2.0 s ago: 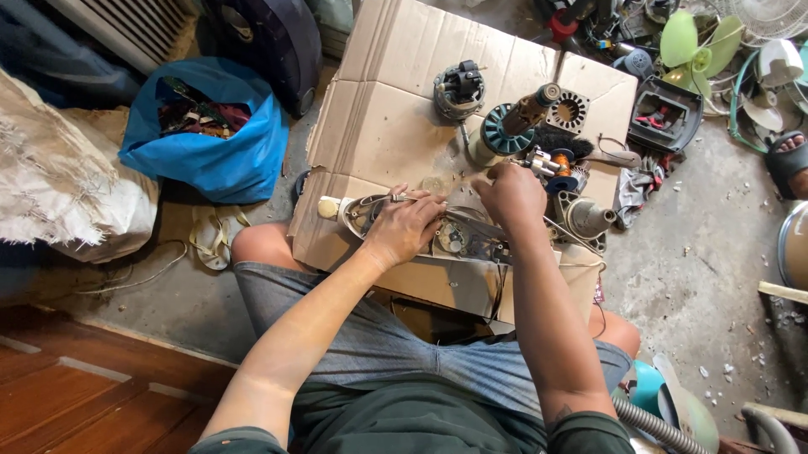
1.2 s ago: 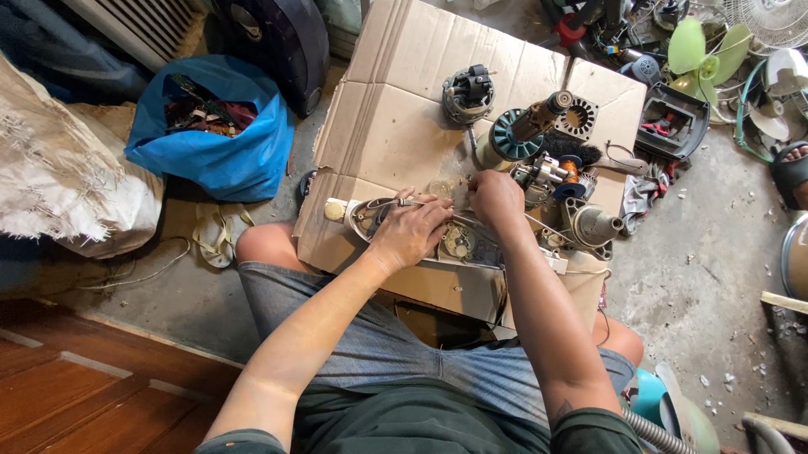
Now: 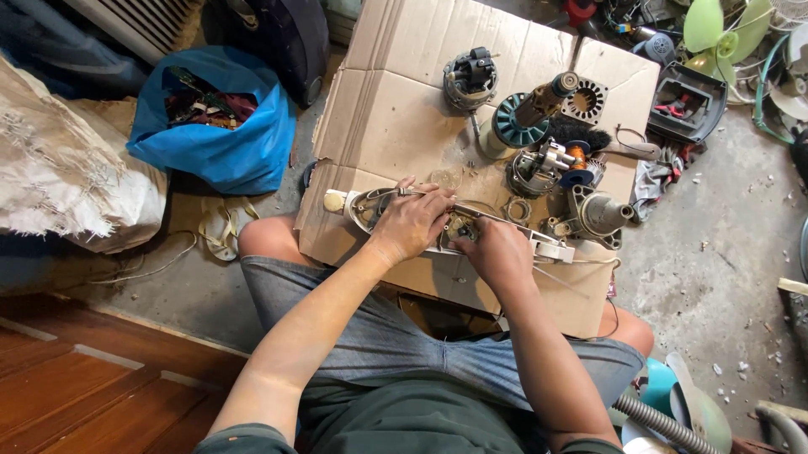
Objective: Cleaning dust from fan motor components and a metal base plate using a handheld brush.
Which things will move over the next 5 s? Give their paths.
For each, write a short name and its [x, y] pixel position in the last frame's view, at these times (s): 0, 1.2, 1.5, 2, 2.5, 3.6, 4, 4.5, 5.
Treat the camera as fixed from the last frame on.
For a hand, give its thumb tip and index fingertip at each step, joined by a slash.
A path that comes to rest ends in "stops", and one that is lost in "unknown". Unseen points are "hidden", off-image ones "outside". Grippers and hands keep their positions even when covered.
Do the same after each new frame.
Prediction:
long thin screwdriver: [540, 270] [537, 278] [528, 279] [526, 272] [529, 265] [545, 259] [558, 258] [557, 259] [562, 271]
right hand: [460, 244]/[475, 235] [460, 244]/[477, 235] [448, 242]/[481, 230] [448, 237]/[482, 223] [447, 239]/[481, 221] [470, 235]/[467, 228] [486, 238]/[480, 232] [481, 238]/[479, 231] [495, 241]/[489, 238]

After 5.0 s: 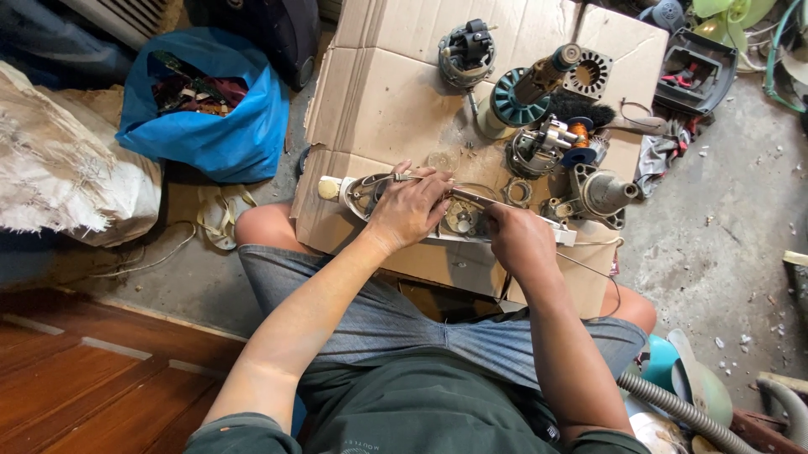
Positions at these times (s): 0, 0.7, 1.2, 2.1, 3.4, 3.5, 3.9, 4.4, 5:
long thin screwdriver: [562, 255] [562, 239] [563, 238] [560, 239] [532, 257] [530, 258] [576, 241] [553, 205] [570, 264]
small round white cap: [463, 226] [463, 226] [463, 226] [463, 226] hidden hidden hidden [472, 165] [471, 165]
right hand: [493, 226]/[488, 222] [474, 235]/[478, 217] [473, 237]/[479, 221] [473, 227]/[478, 221] [457, 225]/[468, 220] [462, 227]/[468, 220] [487, 194]/[488, 181] [481, 163]/[477, 154] [489, 225]/[487, 217]

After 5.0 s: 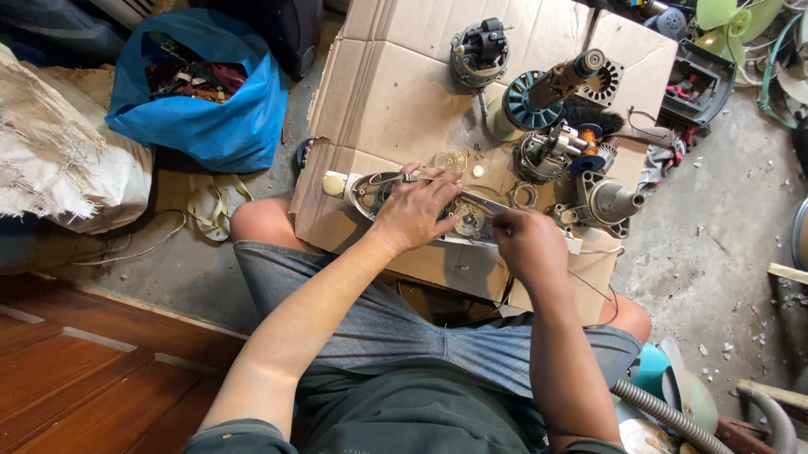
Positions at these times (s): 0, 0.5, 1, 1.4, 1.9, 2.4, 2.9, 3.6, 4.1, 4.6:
long thin screwdriver: [574, 275] [558, 235] [569, 247] [560, 246] [551, 277] [527, 257] [534, 252] [541, 254] hidden hidden
left hand: [456, 216]/[456, 189] [456, 216]/[458, 188] [450, 220]/[456, 189] [447, 219]/[456, 189] [440, 218]/[451, 186] [429, 204]/[454, 180] [431, 207]/[457, 181] [432, 208]/[456, 182] [431, 216]/[453, 183] [422, 211]/[439, 192]
right hand: [495, 232]/[493, 224] [476, 236]/[476, 233] [485, 222]/[487, 215] [473, 222]/[466, 207] [471, 230]/[489, 215] [447, 218]/[485, 207] [452, 227]/[476, 220] [451, 224]/[478, 223] [584, 199]/[571, 183] [491, 182]/[489, 171]

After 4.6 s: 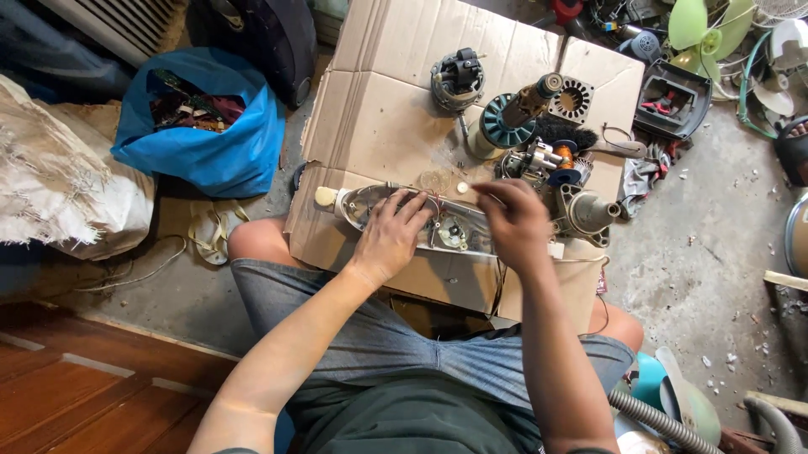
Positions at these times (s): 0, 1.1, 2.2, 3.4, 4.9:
white plastic fan housing: [438, 230] [438, 238] [448, 248] stops
wooden brush with black bristles: [587, 140] [587, 140] [587, 140] [607, 141] [536, 267]
small round white cap: [462, 187] [462, 186] hidden hidden [477, 291]
left hand: [414, 229]/[430, 210] [422, 240]/[429, 228] [451, 221]/[446, 216] [441, 232]/[441, 226] [475, 283]/[476, 280]
right hand: [477, 199]/[474, 188] [467, 194]/[461, 185] [606, 131]/[601, 124] [635, 153]/[638, 142] [555, 282]/[543, 247]

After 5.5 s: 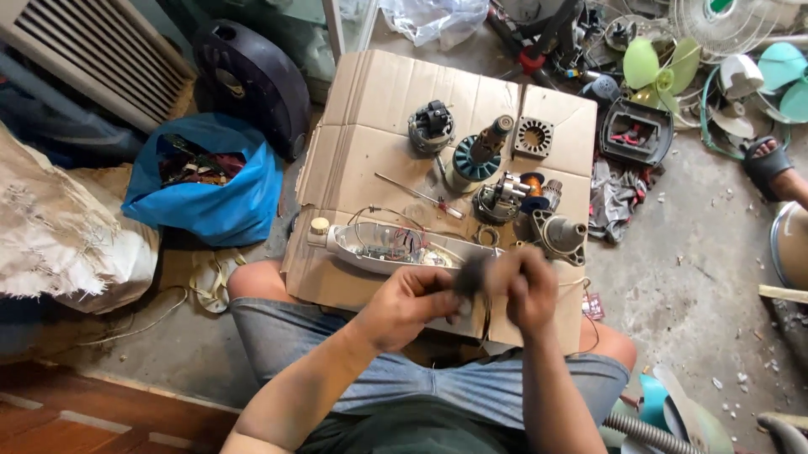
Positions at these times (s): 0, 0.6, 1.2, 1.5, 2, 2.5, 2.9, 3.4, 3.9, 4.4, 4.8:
wooden brush with black bristles: [495, 275] [501, 271] [485, 279] [487, 290] [475, 268] [498, 249] [521, 274] [506, 264] [509, 271] [523, 268] [497, 278]
small round white cap: [463, 305] [459, 290] [450, 285] [454, 279] [444, 274] [446, 278] [450, 271] [455, 278] [448, 268] [455, 290] [460, 280]
left hand: [465, 295]/[467, 295] [456, 293]/[459, 280] [460, 285]/[462, 281] [456, 283]/[456, 275] [441, 275]/[445, 272] [443, 278]/[446, 274] [445, 269]/[452, 257] [451, 276]/[452, 268] [444, 267]/[443, 259] [450, 288]/[451, 278] [460, 285]/[464, 270]
right hand: [510, 283]/[500, 274] [516, 301]/[505, 260] [484, 308]/[496, 268] [479, 305]/[497, 269] [475, 296]/[490, 268] [505, 278]/[515, 257] [518, 294]/[524, 246] [486, 290]/[520, 251] [489, 300]/[528, 256] [507, 302]/[535, 257] [498, 311]/[509, 275]

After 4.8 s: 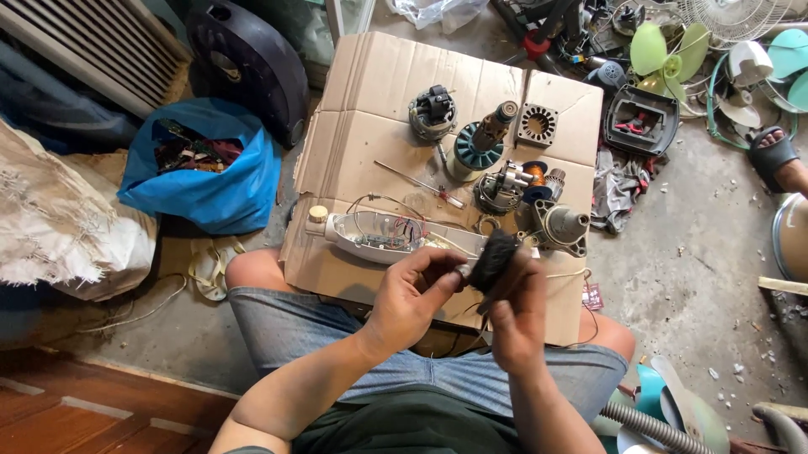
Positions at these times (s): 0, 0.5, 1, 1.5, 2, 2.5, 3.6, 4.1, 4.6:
small round white cap: [462, 270] [458, 278] [457, 270] [454, 270] [452, 271] [461, 270] [450, 262] [442, 259] [438, 255]
left hand: [462, 274]/[467, 260] [461, 279]/[464, 268] [458, 276]/[461, 266] [455, 275]/[457, 264] [449, 275]/[452, 253] [462, 273]/[464, 269] [452, 270]/[453, 250] [444, 261]/[447, 245] [439, 251]/[446, 244]
right hand: [500, 301]/[512, 265] [481, 292]/[491, 282] [475, 304]/[495, 274] [487, 292]/[512, 257] [505, 295]/[518, 251] [503, 295]/[517, 248] [516, 292]/[513, 246] [481, 292]/[515, 250] [486, 292]/[514, 254]

